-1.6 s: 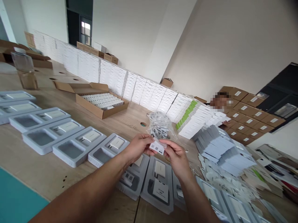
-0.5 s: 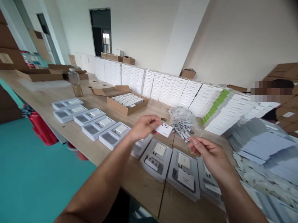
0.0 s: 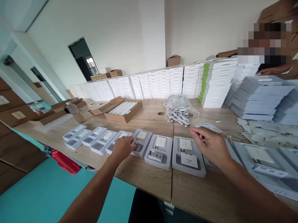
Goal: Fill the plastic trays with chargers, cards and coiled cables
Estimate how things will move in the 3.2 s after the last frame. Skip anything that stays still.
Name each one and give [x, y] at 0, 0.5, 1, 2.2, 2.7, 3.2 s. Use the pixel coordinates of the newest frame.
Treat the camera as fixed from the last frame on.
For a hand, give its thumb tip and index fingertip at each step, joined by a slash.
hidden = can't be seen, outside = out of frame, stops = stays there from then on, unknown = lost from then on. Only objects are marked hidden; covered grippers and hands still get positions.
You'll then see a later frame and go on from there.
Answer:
small white printed card: hidden hidden [203, 127] [177, 129] [184, 133] [183, 136]
left hand: [136, 146]/[134, 145] [140, 139]/[137, 138] [161, 120]/[161, 121] [178, 130]/[179, 136] [182, 131]/[181, 136] [182, 132]/[180, 139]
right hand: [193, 133]/[188, 131] [203, 128]/[199, 126] [208, 125]/[215, 125] [183, 131]/[180, 128] [190, 130]/[184, 130] [186, 132]/[185, 137]

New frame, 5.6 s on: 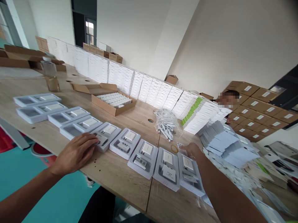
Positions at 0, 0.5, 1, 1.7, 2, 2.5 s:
small white printed card: [183, 149] [183, 148] [181, 149] [174, 150] [174, 149] [171, 151]
left hand: [93, 149]/[100, 142] [93, 149]/[100, 141] [165, 135]/[166, 133] [173, 144]/[172, 146] [176, 149]/[171, 146] [175, 146]/[170, 148]

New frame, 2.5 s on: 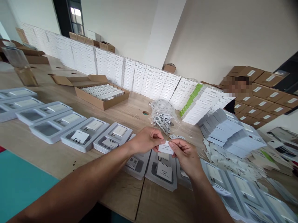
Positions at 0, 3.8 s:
small white printed card: [166, 147] [36, 131]
left hand: [170, 141]/[165, 143] [177, 148]/[173, 151]
right hand: [172, 143]/[170, 145] [179, 148]/[175, 139]

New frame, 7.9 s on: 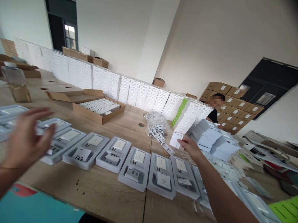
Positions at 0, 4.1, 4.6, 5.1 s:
small white printed card: [176, 139] outside stops
small white printed card: hidden hidden [171, 147] [169, 134]
right hand: [178, 140]/[179, 143] [177, 146]/[177, 146] [171, 147]/[174, 148] [170, 128]/[168, 136]

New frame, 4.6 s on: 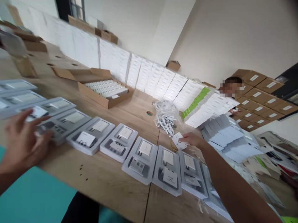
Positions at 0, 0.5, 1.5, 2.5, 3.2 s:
small white printed card: [179, 141] [182, 129] [127, 111] outside outside
right hand: [179, 141]/[182, 142] [184, 123]/[180, 130] [136, 116]/[127, 108] outside outside

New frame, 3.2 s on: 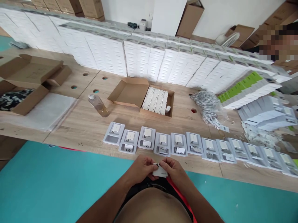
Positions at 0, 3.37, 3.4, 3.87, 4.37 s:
coiled white cable: hidden [238, 120] [241, 122] [265, 147] outside
right hand: [160, 162]/[161, 167] [239, 120]/[236, 122] [243, 122]/[238, 124] [270, 147]/[260, 143] outside

